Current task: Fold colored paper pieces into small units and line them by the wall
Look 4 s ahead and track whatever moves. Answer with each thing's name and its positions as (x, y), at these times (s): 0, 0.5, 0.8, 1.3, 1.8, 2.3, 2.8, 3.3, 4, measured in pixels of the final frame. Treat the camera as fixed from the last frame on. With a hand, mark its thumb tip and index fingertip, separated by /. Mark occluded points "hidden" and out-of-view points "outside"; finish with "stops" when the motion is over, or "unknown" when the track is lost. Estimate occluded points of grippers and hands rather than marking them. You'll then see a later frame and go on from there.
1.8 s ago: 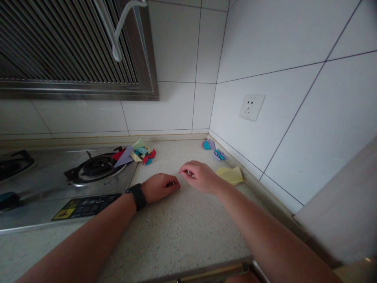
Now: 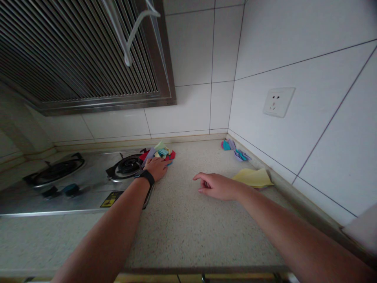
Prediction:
red folded paper: (167, 159) (167, 158) (175, 162) (197, 173) (200, 171) (195, 175) (199, 178) stops
left hand: (168, 167)/(172, 161) (166, 166)/(170, 163) (170, 164)/(174, 162) (192, 172)/(195, 180) (196, 175)/(194, 169) (197, 176)/(199, 176) (196, 179)/(199, 179) stops
right hand: (201, 191)/(194, 181) (202, 190)/(195, 182) (202, 189)/(196, 182) (204, 177)/(199, 168) (203, 177)/(202, 171) (202, 175)/(201, 177) (202, 177)/(203, 182) stops

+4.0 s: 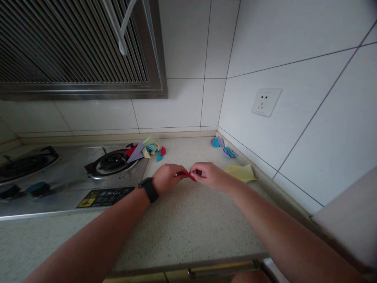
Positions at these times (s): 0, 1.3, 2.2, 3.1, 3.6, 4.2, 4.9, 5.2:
red folded paper: (189, 175) (187, 168) (188, 166) (186, 164) (188, 164) (188, 167) (189, 170) (190, 170)
left hand: (186, 176)/(189, 177) (189, 169)/(189, 170) (190, 171)/(191, 171) (185, 167)/(188, 165) (186, 167)/(188, 163) (184, 167)/(188, 168) (189, 173)/(190, 174) (189, 173)/(190, 177)
right hand: (193, 175)/(190, 177) (193, 169)/(193, 167) (192, 165)/(191, 166) (196, 165)/(194, 162) (195, 168)/(193, 168) (193, 169)/(191, 169) (195, 170)/(194, 168) (194, 173)/(193, 170)

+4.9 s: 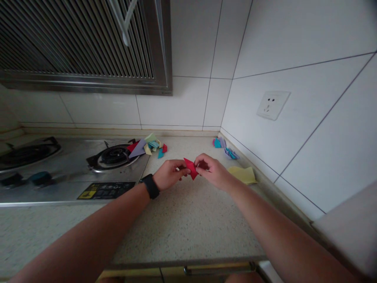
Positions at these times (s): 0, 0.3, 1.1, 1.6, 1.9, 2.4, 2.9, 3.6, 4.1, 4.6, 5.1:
red folded paper: (191, 168) (192, 169) (196, 176) (193, 178) (190, 170) (188, 162) (185, 158) (189, 160) (187, 162) (189, 160) (190, 160)
left hand: (191, 171)/(191, 173) (191, 172)/(192, 176) (191, 176)/(191, 180) (191, 178)/(189, 180) (189, 172)/(192, 172) (188, 165)/(190, 163) (187, 160)/(185, 164) (183, 159)/(184, 155) (180, 156)/(183, 158) (178, 154)/(182, 154) (178, 155)/(178, 150)
right hand: (196, 169)/(196, 167) (195, 172)/(194, 168) (199, 175)/(196, 176) (198, 176)/(195, 177) (197, 171)/(194, 169) (195, 171)/(196, 167) (196, 170)/(195, 166) (200, 163)/(200, 163) (199, 164)/(199, 164) (202, 159)/(201, 160) (203, 161)/(199, 163)

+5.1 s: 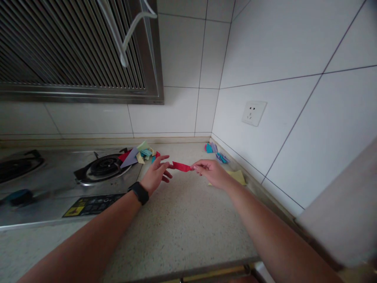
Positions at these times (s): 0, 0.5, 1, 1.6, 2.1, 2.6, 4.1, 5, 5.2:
red folded paper: (183, 167) (212, 156) (215, 159) stops
left hand: (170, 162)/(170, 158) (180, 181)/(183, 179) (180, 182)/(184, 183) stops
right hand: (194, 167)/(191, 169) (210, 166)/(213, 164) (211, 164)/(219, 169) (211, 165)/(218, 168) (211, 166)/(217, 167) (202, 161)/(199, 163) (182, 192)/(181, 191) (184, 194)/(183, 193) (185, 193)/(183, 192)

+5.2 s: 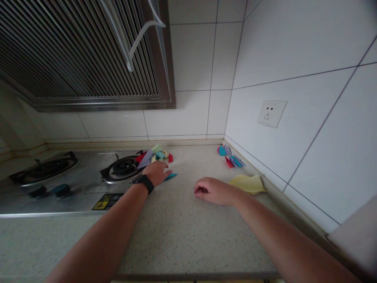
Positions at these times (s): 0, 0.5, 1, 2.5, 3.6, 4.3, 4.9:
blue folded paper: (171, 176) (179, 177) (199, 177) (195, 195) (194, 197) (194, 196) (194, 190)
left hand: (172, 172)/(168, 169) (176, 179)/(178, 177) (195, 183)/(196, 179) (194, 192)/(193, 194) (189, 194)/(190, 196) (190, 193)/(191, 195) (189, 189)/(190, 189)
right hand: (197, 196)/(195, 195) (198, 191)/(196, 189) (200, 180)/(196, 177) (199, 191)/(198, 192) (202, 193)/(199, 196) (201, 193)/(199, 194) (202, 190)/(200, 191)

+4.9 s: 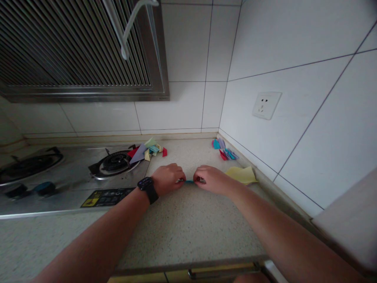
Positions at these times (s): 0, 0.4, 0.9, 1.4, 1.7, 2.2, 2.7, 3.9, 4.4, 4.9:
blue folded paper: (189, 182) (190, 181) (190, 181) (189, 181) (190, 181) (193, 182) (191, 180) (189, 175) stops
left hand: (184, 182)/(185, 182) (185, 183)/(187, 183) (185, 181)/(186, 182) (185, 179)/(186, 181) (185, 181)/(186, 181) (188, 180)/(189, 176) (188, 182)/(189, 179) (190, 177)/(189, 177) (191, 178)/(189, 178) (193, 175)/(191, 177)
right hand: (197, 182)/(195, 183) (198, 184)/(194, 183) (197, 181)/(195, 182) (197, 180)/(194, 181) (196, 181)/(194, 182) (196, 178)/(194, 176) (196, 183)/(194, 181) (194, 176)/(196, 179) (196, 177)/(196, 179) (196, 176)/(197, 173)

